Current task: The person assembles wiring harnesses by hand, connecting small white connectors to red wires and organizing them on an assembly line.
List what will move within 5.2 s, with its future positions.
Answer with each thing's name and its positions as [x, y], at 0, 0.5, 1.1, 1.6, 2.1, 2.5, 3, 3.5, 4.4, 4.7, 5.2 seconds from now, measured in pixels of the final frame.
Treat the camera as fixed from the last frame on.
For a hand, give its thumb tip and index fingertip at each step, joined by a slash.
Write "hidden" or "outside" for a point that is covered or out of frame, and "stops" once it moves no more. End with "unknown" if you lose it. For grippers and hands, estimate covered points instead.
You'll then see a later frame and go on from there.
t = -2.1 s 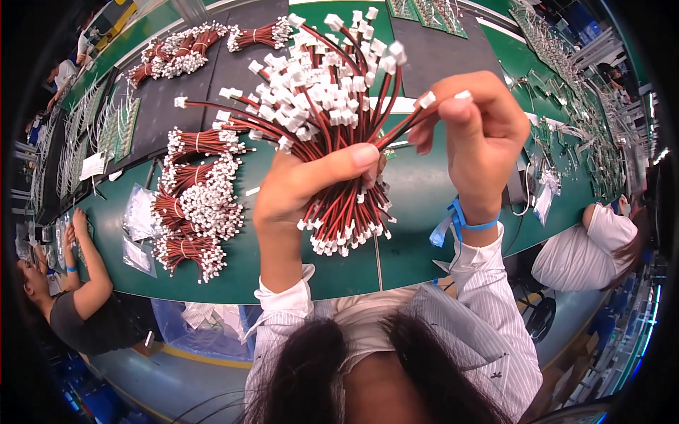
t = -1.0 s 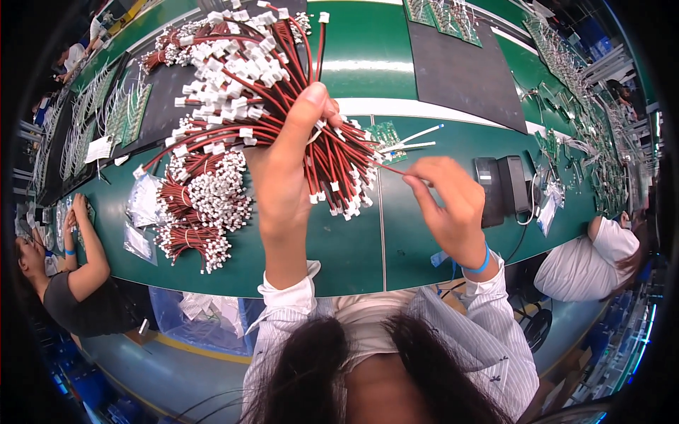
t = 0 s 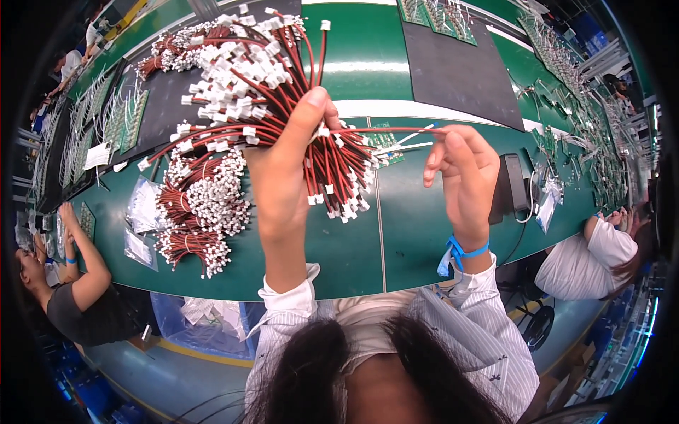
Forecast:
large bundle of red wires with white connectors: [284, 117] [293, 115] [307, 116] [198, 130] [197, 132] [199, 130] [217, 124] [231, 119] [345, 129] [313, 124] [307, 121]
red wire with white connectors: [393, 129] [402, 122] [453, 134] [403, 167] [389, 162] [380, 163] [362, 172] [366, 181] hidden hidden hidden
red wire with white connectors: hidden hidden hidden hidden hidden hidden hidden hidden [467, 112] [400, 213] [390, 180]
left hand: [315, 98]/[318, 105] [341, 105]/[331, 107] [362, 103]/[352, 106] [212, 96]/[216, 105] [209, 96]/[213, 104] [212, 94]/[215, 102] [240, 87]/[232, 90] [255, 86]/[261, 97] [381, 123]/[378, 130] [336, 96]/[346, 112] [334, 99]/[337, 108]
right hand: [457, 136]/[438, 133] [468, 128]/[448, 125] [383, 139]/[386, 123] [373, 174]/[372, 172] [367, 171]/[366, 166] [363, 172]/[363, 169] [365, 174]/[363, 172] [367, 176]/[363, 169] [522, 94]/[481, 90] [435, 238]/[425, 228] [411, 194]/[410, 188]

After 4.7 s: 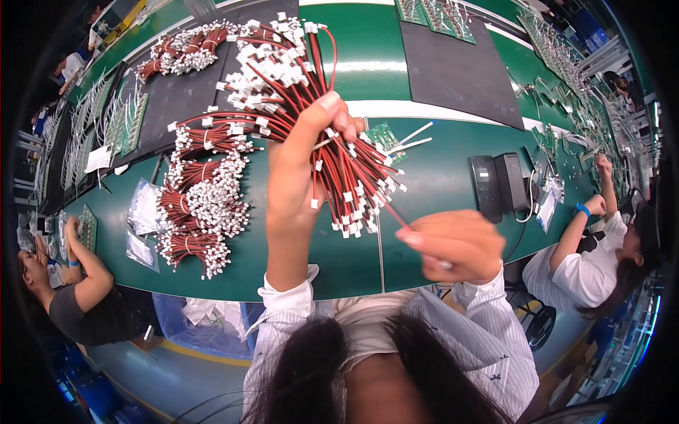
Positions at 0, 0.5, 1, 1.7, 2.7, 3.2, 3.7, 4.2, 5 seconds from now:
large bundle of red wires with white connectors: [308, 127] [301, 124] [303, 119] [315, 116] [249, 121] [255, 123] [274, 121] [339, 137] [359, 142]
red wire with white connectors: [395, 214] [387, 181] [388, 152] [458, 114] [377, 161] [386, 150] hidden hidden hidden
red wire with white connectors: hidden hidden hidden hidden hidden hidden hidden [413, 106] [446, 151]
left hand: [329, 99]/[340, 115] [328, 102]/[332, 110] [347, 108]/[342, 105] [372, 112]/[366, 98] [276, 91]/[281, 103] [276, 96]/[279, 104] [293, 98]/[303, 112] [373, 150]/[375, 140] [401, 150]/[395, 144]
right hand: [430, 239]/[419, 230] [408, 195]/[407, 189] [416, 185]/[419, 183] [393, 119]/[392, 107] [377, 172]/[376, 167] [378, 173]/[376, 170] [356, 181]/[355, 174] [431, 140]/[429, 140] [485, 132]/[456, 141]

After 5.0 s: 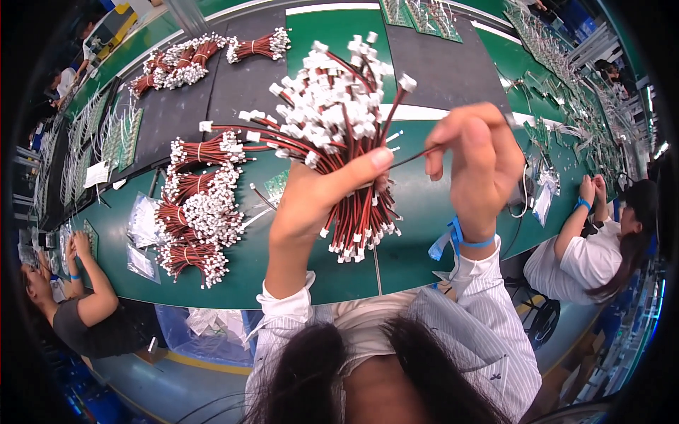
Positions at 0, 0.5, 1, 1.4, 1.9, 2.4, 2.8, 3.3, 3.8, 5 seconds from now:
large bundle of red wires with white connectors: [342, 148] [302, 138] [305, 139] [313, 143] [320, 149] [322, 151] [321, 135] [228, 136] [218, 142] [236, 138]
red wire with white connectors: [424, 152] [429, 154] [433, 157] [451, 137] [455, 135] [458, 144] [434, 120] [402, 154] [366, 161] [351, 153]
left hand: [382, 154]/[377, 148] [325, 115]/[332, 122] [339, 132]/[346, 117] [358, 146]/[355, 126] [362, 155]/[362, 153] [364, 163]/[363, 137] [380, 163]/[371, 148] [258, 119]/[257, 118] [244, 120]/[241, 118] [264, 123]/[267, 122]
right hand: [462, 130]/[434, 141] [388, 280]/[388, 264] [502, 169]/[475, 142] [505, 145]/[478, 119] [519, 143]/[487, 112] [517, 154]/[486, 123] [390, 148]/[384, 142] [375, 178]/[372, 175] [354, 178]/[352, 174] [356, 174]/[355, 170]

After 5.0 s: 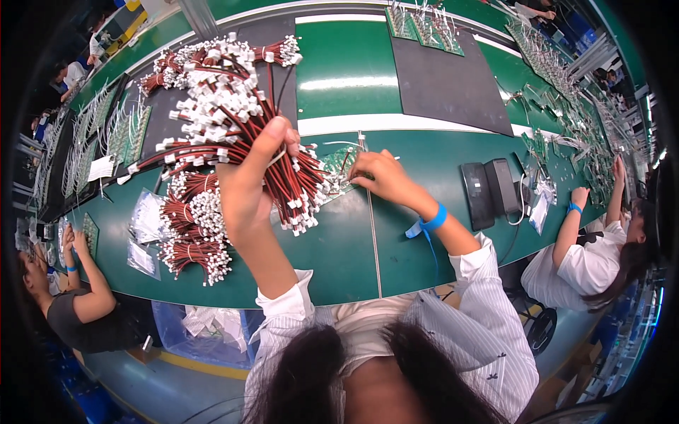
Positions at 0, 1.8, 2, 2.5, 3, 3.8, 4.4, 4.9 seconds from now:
large bundle of red wires with white connectors: [253, 136] [326, 145] [330, 148] [347, 159] [359, 167] [362, 168] [368, 164] [345, 139]
red wire with white connectors: hidden [430, 149] [429, 144] [432, 129] [459, 160] [441, 131] [441, 131] [396, 98]
left hand: [281, 122]/[282, 123] [349, 134]/[354, 126] [354, 150]/[359, 131] [384, 194]/[378, 163] [380, 210]/[393, 172] [392, 210]/[394, 189] [397, 208]/[393, 185] [388, 162]/[379, 154]
right hand: [359, 180]/[358, 176] [487, 168]/[475, 155] [487, 162]/[473, 148] [477, 127]/[453, 114] [498, 117]/[490, 153] [466, 96]/[469, 131] [471, 104]/[452, 116] [429, 137]/[405, 120]

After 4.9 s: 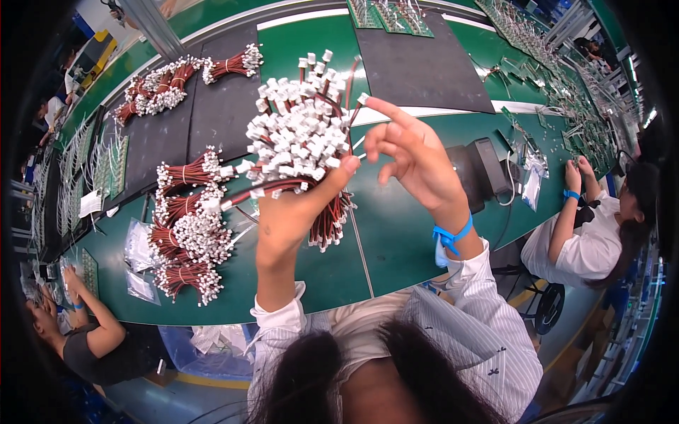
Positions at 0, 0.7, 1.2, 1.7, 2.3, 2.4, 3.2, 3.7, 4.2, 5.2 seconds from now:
large bundle of red wires with white connectors: [302, 148] [248, 149] [212, 162] [213, 161] [212, 156] [208, 157] [291, 154] [323, 157] [274, 155] [275, 154]
red wire with white connectors: [351, 95] [373, 139] [341, 155] [337, 153] [329, 165] [330, 166] hidden hidden hidden hidden
red wire with white connectors: hidden hidden hidden hidden hidden hidden hidden [400, 134] [343, 221] [398, 71]
left hand: [351, 165]/[341, 158] [306, 160]/[301, 151] [255, 156]/[247, 141] [264, 160]/[245, 131] [267, 159]/[246, 130] [263, 158]/[252, 144] [332, 165]/[326, 158] [359, 163]/[358, 152] [287, 140]/[290, 128] [282, 129]/[285, 124]
right hand: [393, 132]/[367, 116] [363, 168]/[362, 163] [343, 180]/[342, 175] [342, 180]/[345, 176] [348, 184]/[344, 179] [346, 184]/[344, 180] [353, 147]/[360, 143] [445, 103]/[418, 112] [371, 280]/[363, 245] [469, 123]/[445, 96]

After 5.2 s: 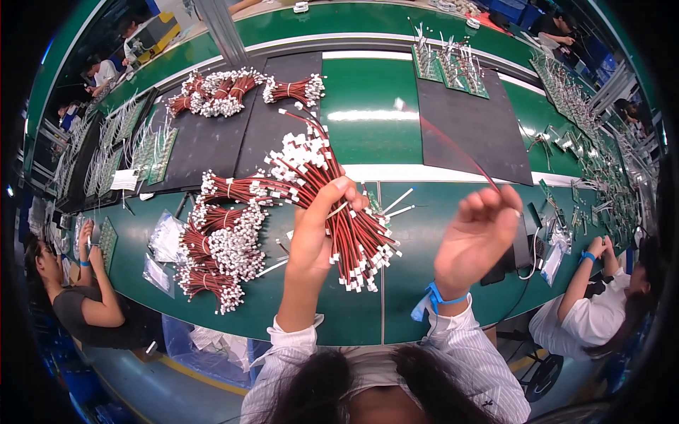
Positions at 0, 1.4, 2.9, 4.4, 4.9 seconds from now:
large bundle of red wires with white connectors: [329, 201] [319, 198] [247, 202] [208, 229] [195, 234]
green circuit board panel: [371, 212] [371, 212] [371, 212] [329, 234] [311, 237]
red wire with white connectors: hidden hidden [373, 208] [364, 209] [342, 208]
red wire with white connectors: [458, 151] [457, 194] [406, 221] [401, 220] [379, 220]
left hand: [340, 181]/[343, 174] [357, 207]/[347, 187] [269, 192]/[264, 171] [213, 217]/[209, 185] [189, 219]/[188, 198]
right hand: [510, 212]/[494, 184] [419, 209]/[416, 202] [392, 229]/[387, 221] [389, 226]/[384, 222] [371, 223]/[365, 225]

